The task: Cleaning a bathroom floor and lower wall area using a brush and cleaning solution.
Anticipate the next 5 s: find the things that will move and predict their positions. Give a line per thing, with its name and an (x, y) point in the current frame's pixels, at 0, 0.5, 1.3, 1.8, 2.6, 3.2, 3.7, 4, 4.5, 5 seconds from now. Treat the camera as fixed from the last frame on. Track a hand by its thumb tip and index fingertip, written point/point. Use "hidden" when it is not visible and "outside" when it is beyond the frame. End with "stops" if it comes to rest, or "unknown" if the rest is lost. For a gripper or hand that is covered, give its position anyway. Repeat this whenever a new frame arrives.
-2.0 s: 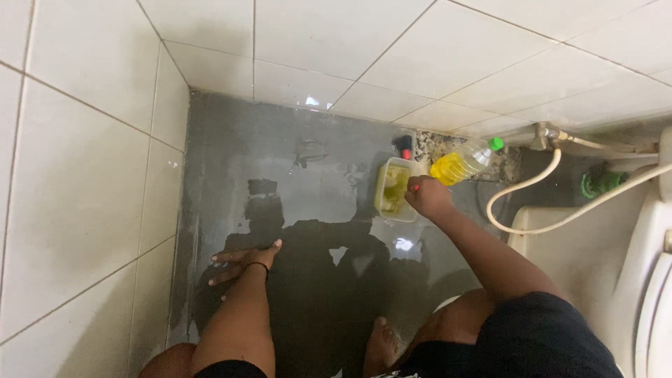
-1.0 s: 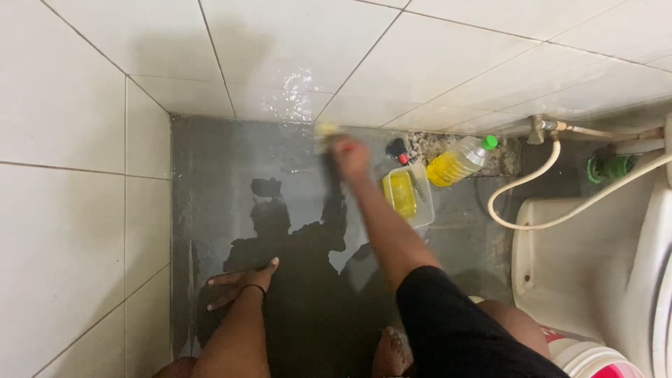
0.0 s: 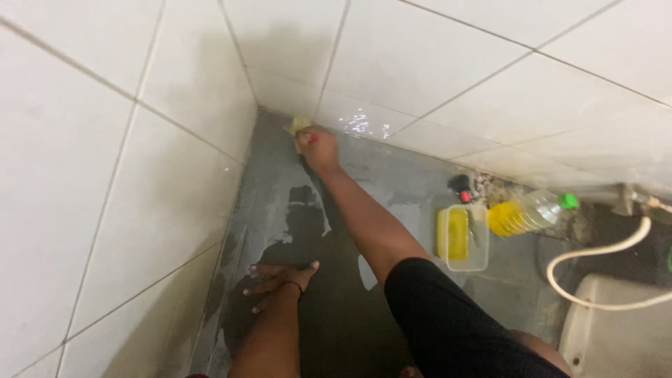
paintbrush with pale bristles and red-tipped handle: (306, 134) (254, 190) (270, 191) (284, 201) (325, 250) (346, 206) (369, 169) (364, 195) (372, 220) (379, 227)
left hand: (317, 260)/(250, 267) (319, 253)/(253, 264) (313, 253)/(246, 261) (308, 255)/(242, 259) (307, 259)/(238, 259) (302, 263)/(245, 260) (304, 266)/(248, 262) (303, 262)/(235, 264) (305, 264)/(240, 264) (307, 265)/(242, 264)
right hand: (305, 130)/(303, 131) (256, 194)/(256, 192) (277, 197)/(270, 193) (289, 208)/(284, 203) (330, 248)/(330, 246) (345, 221)/(346, 217) (367, 181)/(369, 177) (362, 205)/(364, 200) (374, 226)/(369, 219) (378, 236)/(378, 234)

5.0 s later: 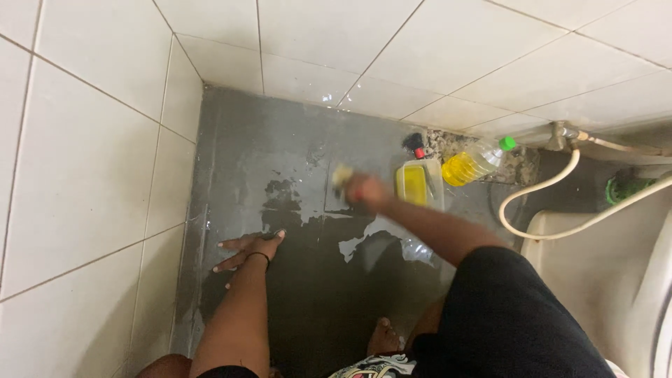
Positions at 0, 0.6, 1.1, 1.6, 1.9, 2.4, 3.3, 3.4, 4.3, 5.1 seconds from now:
paintbrush with pale bristles and red-tipped handle: (350, 185) (328, 120) (336, 119) (265, 108) (279, 108) (410, 158) (450, 257) (453, 267) (464, 281) (475, 280)
clear rectangular plastic tub: (420, 186) (420, 186) (420, 186) (420, 186) (420, 186) (420, 186) (451, 252) (458, 261) (474, 282) (472, 290)
left hand: (285, 232)/(222, 243) (284, 229)/(218, 245) (284, 230)/(219, 243) (286, 228)/(220, 243) (288, 228)/(224, 242) (287, 237)/(242, 241) (276, 249)/(227, 255) (275, 248)/(216, 262) (274, 245)/(225, 257) (273, 243)/(226, 258)
right hand: (350, 194)/(349, 192) (328, 127)/(329, 123) (338, 127)/(333, 119) (274, 122)/(270, 112) (286, 122)/(284, 115) (412, 157)/(409, 154) (451, 258)/(453, 255) (455, 266)/(457, 262) (462, 283)/(464, 279) (480, 280)/(482, 278)

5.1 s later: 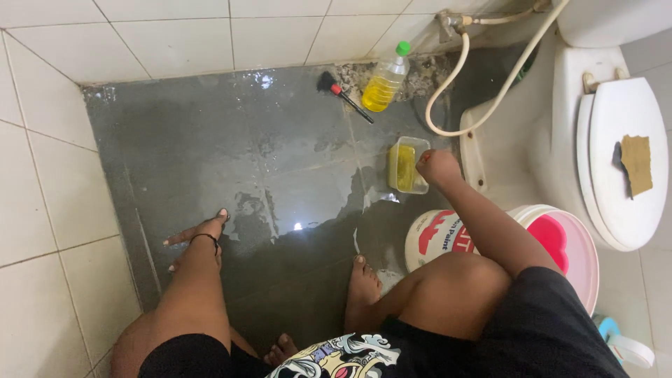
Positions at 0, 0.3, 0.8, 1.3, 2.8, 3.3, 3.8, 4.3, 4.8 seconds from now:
paintbrush with pale bristles and red-tipped handle: (416, 167) (415, 171) (390, 136) (352, 121) (290, 100) (279, 96) (329, 85) (320, 85) (271, 80)
black round brush with red collar: (343, 96) (343, 96) (343, 96) (337, 100) (370, 140) stops
left hand: (220, 209)/(183, 241) (224, 213)/(197, 239) (223, 216)/(214, 233) (222, 217)/(200, 235) (225, 220)/(206, 242) (225, 219)/(204, 242) (226, 221)/(200, 241) (225, 219)/(193, 241) (222, 221)/(201, 245)
right hand: (419, 165)/(421, 163) (416, 168)/(420, 166) (388, 137)/(391, 136) (341, 109)/(350, 109) (297, 106)/(293, 93) (291, 103)/(290, 94) (323, 89)/(325, 82) (317, 87)/(316, 81) (277, 90)/(272, 76)

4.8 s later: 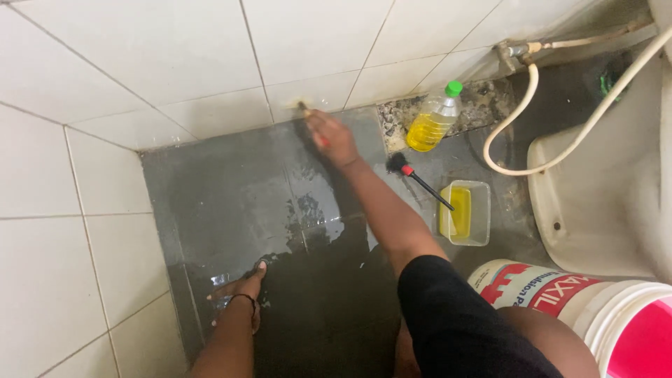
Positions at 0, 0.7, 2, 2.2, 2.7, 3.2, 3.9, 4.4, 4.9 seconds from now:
paintbrush with pale bristles and red-tipped handle: (310, 120) (299, 111) (259, 121) (357, 131) (491, 198) (468, 199) (432, 159) (300, 157) (213, 248)
left hand: (263, 259)/(243, 281) (260, 261)/(241, 282) (264, 259)/(234, 285) (259, 261)/(241, 276) (263, 254)/(245, 270) (264, 255)/(227, 288) (264, 263)/(252, 276) (279, 273)/(213, 282) (274, 267)/(218, 308)
right hand: (316, 129)/(311, 116) (304, 119)/(301, 107) (263, 133)/(257, 123) (362, 135)/(354, 123) (490, 194)/(489, 190) (469, 203)/(469, 197) (454, 154)/(457, 163) (308, 165)/(304, 156) (230, 243)/(221, 238)

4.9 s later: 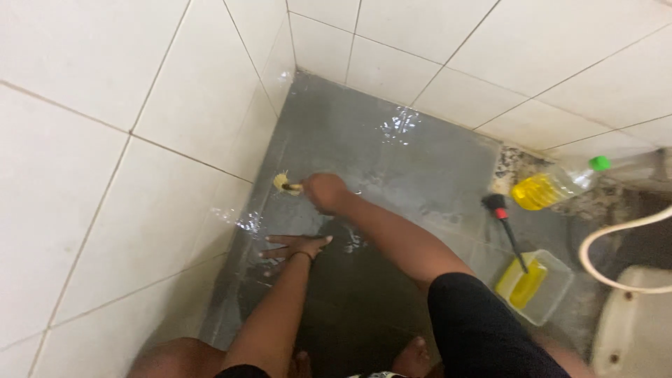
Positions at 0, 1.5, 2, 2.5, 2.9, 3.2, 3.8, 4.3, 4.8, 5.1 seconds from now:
paintbrush with pale bristles and red-tipped handle: (294, 187) (247, 205) (271, 118) (265, 123) (234, 190) (260, 123) (272, 146) (255, 183) (233, 205) (266, 105)
left hand: (330, 237)/(265, 238) (320, 231)/(301, 222) (322, 233)/(266, 235) (322, 237)/(284, 232) (322, 232)/(277, 229) (322, 234)/(269, 236) (322, 236)/(265, 240) (321, 238)/(277, 236) (320, 238)/(276, 239) (321, 239)/(273, 241)
right hand: (310, 193)/(304, 184) (265, 201)/(260, 202) (283, 139)/(276, 124) (279, 137)/(272, 122) (251, 190)/(242, 182) (272, 140)/(270, 135) (278, 154)/(278, 157) (262, 181)/(260, 183) (238, 203)/(240, 206) (269, 113)/(269, 116)

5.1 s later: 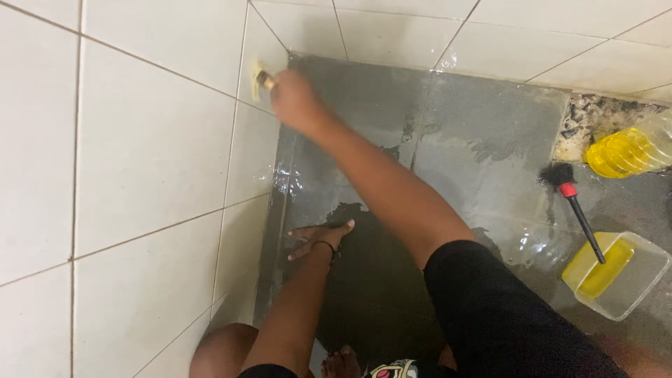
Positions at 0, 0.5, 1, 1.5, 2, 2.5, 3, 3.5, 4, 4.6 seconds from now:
paintbrush with pale bristles and red-tipped handle: (268, 82) (255, 184) (241, 182) (263, 94) (261, 192) (272, 74) (268, 164) (279, 112) (288, 123) (287, 179)
left hand: (354, 222)/(307, 225) (353, 222)/(306, 223) (350, 221)/(305, 227) (348, 222)/(318, 219) (349, 220)/(306, 212) (357, 219)/(309, 221) (358, 218)/(304, 220) (358, 219)/(312, 223) (360, 220)/(305, 221) (359, 222)/(325, 213)
right hand: (273, 92)/(275, 94) (259, 187)/(255, 189) (257, 204)/(260, 205) (272, 125)/(264, 100) (272, 204)/(261, 197) (283, 93)/(276, 82) (276, 172)/(267, 161) (290, 125)/(284, 119) (295, 132)/(288, 129) (290, 177)/(287, 180)

